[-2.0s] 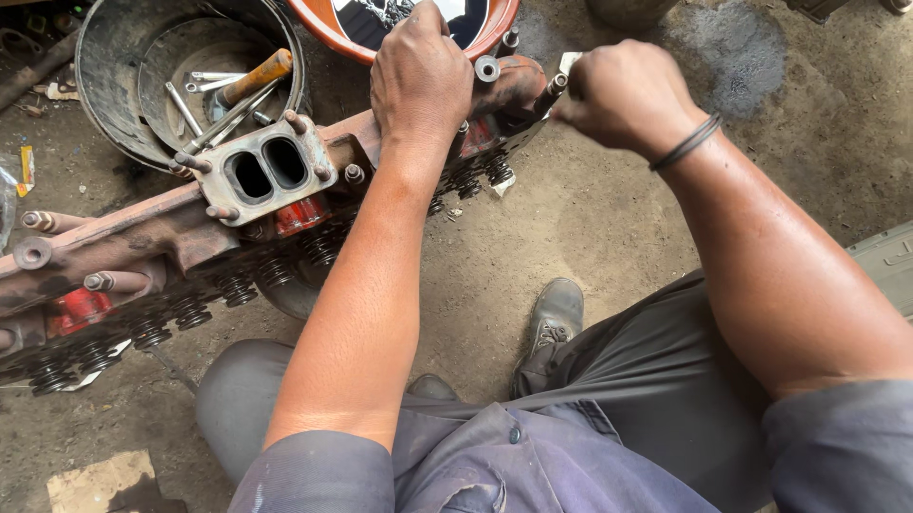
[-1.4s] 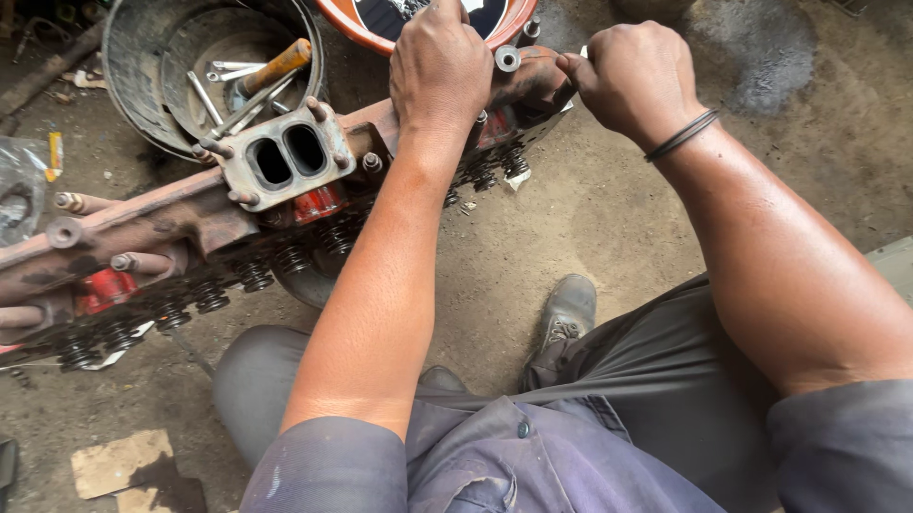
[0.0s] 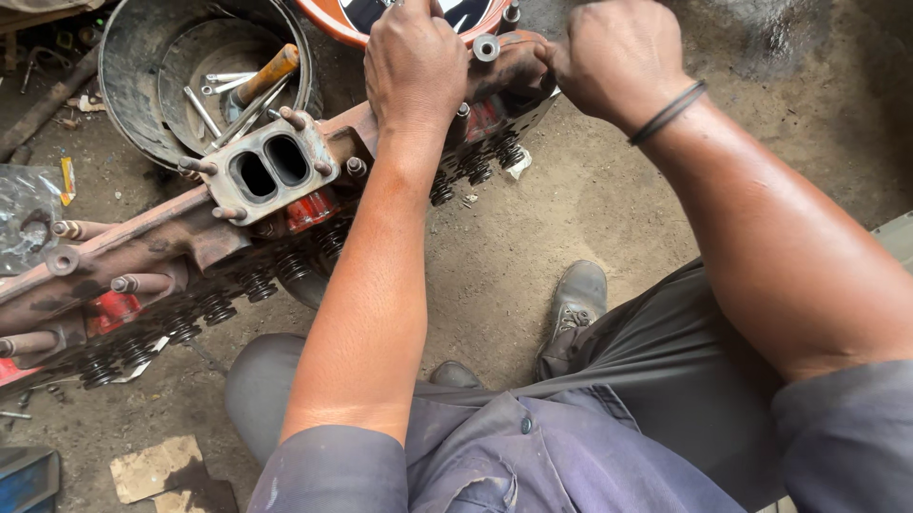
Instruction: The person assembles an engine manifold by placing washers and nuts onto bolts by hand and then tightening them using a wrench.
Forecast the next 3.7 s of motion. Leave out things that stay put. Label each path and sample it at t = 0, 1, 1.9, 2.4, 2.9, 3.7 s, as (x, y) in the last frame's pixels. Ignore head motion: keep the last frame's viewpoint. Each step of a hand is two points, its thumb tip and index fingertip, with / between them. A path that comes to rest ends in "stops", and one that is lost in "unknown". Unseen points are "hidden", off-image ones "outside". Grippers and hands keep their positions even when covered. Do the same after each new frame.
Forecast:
left hand: (423, 18)/(441, 29) (426, 14)/(440, 50) (441, 9)/(452, 23) (442, 19)/(448, 15) (460, 6)/(468, 21) (460, 12)/(462, 12)

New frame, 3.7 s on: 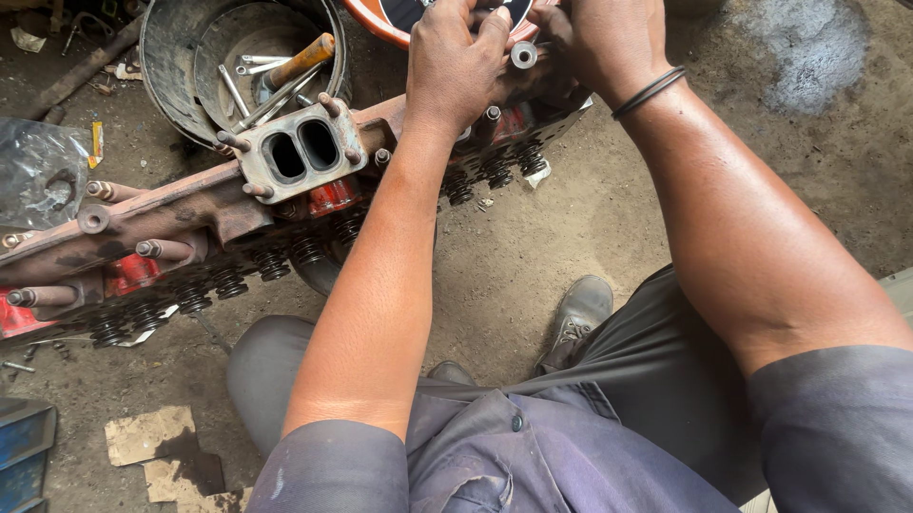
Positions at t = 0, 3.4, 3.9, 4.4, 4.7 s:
left hand: (501, 10)/(501, 11) outside/(496, 25) outside/(493, 13) stops
right hand: (541, 15)/(556, 4) (550, 7)/(560, 2) outside/(547, 2) (534, 11)/(549, 8) (542, 24)/(558, 18)

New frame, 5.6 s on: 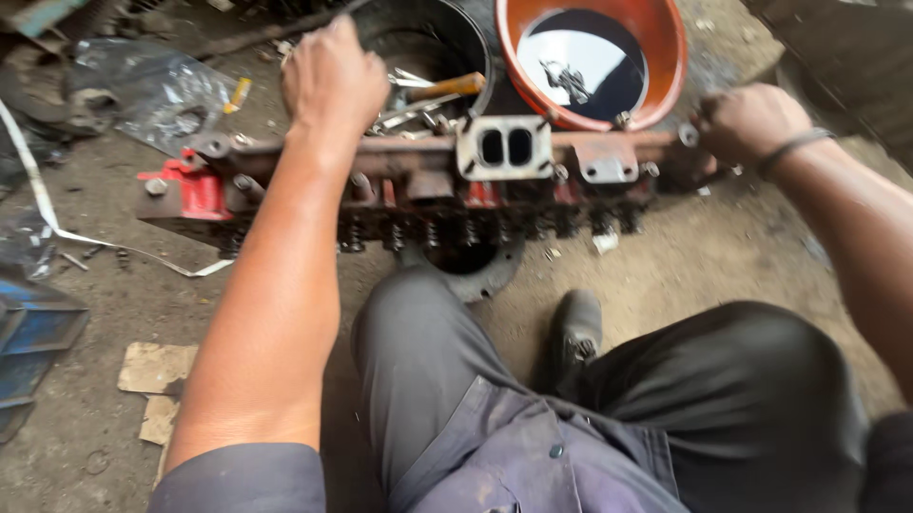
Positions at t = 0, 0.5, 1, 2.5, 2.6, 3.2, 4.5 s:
open-end steel wrench: hidden (394, 136) (394, 136) hidden hidden outside (470, 222)
ring-end steel wrench: hidden (359, 120) (359, 120) hidden hidden hidden (346, 106)
left hand: (362, 52)/(348, 41) (311, 98)/(303, 110) (278, 96)/(258, 100) (280, 88)/(261, 100) (283, 88)/(262, 98) (302, 35)/(293, 43) (366, 113)/(364, 111)
right hand: (693, 131)/(713, 126) (546, 56)/(561, 48) (405, 121)/(410, 117) (383, 141)/(391, 144) (384, 128)/(380, 130) outside (445, 198)/(442, 215)

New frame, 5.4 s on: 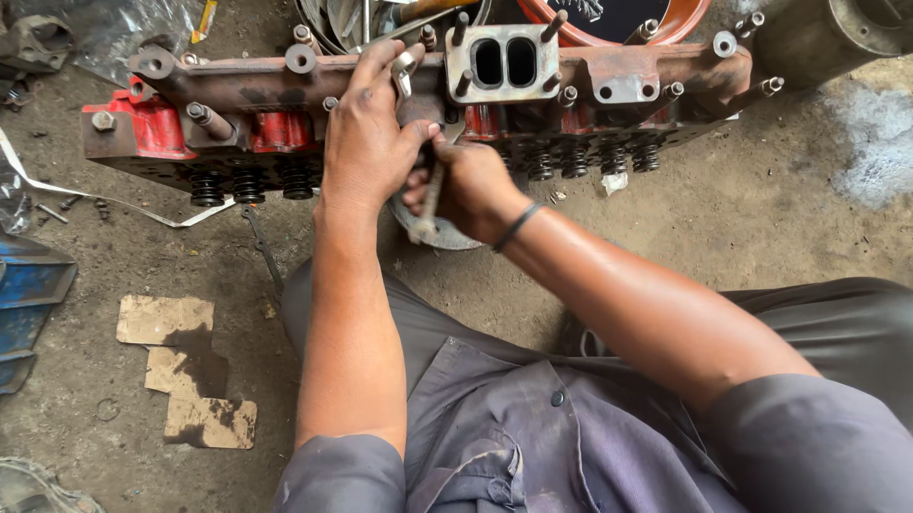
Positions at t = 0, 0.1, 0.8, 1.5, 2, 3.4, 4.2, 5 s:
open-end steel wrench: (432, 188) (442, 185) (484, 178) (492, 161) (438, 174) (473, 164) (447, 168) (502, 151)
left hand: (438, 126)/(414, 43) (437, 125)/(416, 43) (432, 120)/(412, 40) (437, 121)/(417, 40) (439, 117)/(417, 43) (444, 122)/(422, 40) (449, 119)/(412, 42) (456, 123)/(420, 43)
right hand: (438, 136)/(423, 157) (446, 148)/(430, 164) (470, 142)/(467, 151) (483, 141)/(478, 151) (442, 146)/(427, 163) (470, 158)/(461, 181) (446, 146)/(432, 167) (484, 140)/(487, 168)

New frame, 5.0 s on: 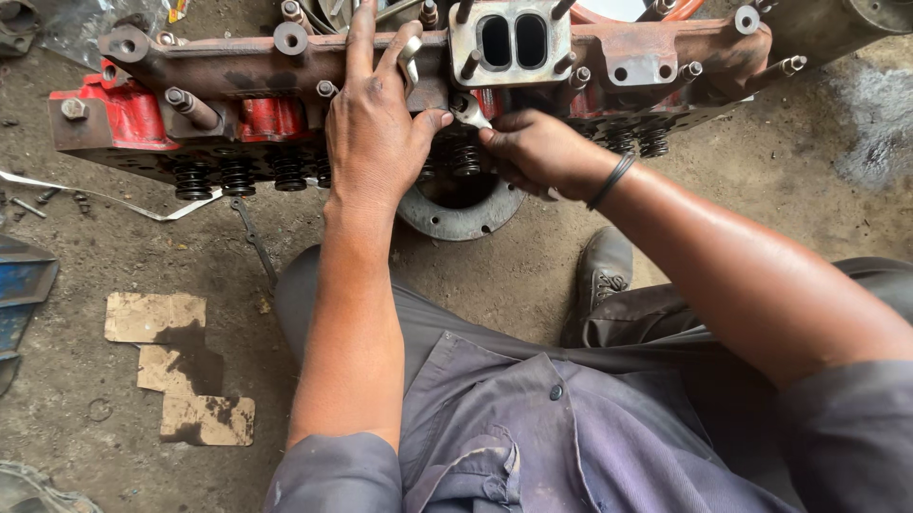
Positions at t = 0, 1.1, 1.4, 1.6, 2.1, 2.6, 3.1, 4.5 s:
open-end steel wrench: (499, 143) (494, 143) (493, 134) (475, 134) (470, 146) (494, 126) stops
ring-end steel wrench: (409, 61) (405, 59) (401, 49) (398, 45) (392, 42) (395, 52) (392, 53) (397, 62)
left hand: (451, 114)/(409, 28) (444, 110)/(413, 12) (452, 102)/(407, 8) (446, 102)/(407, 16) (444, 104)/(405, 14) (444, 105)/(407, 13) (454, 100)/(404, 14) (455, 102)/(411, 21)
right hand: (480, 131)/(484, 160) (485, 138)/(488, 170) (476, 126)/(490, 158) (467, 126)/(476, 160) (459, 142)/(453, 171) (472, 125)/(491, 158) (477, 127)/(496, 161) (480, 119)/(502, 159)

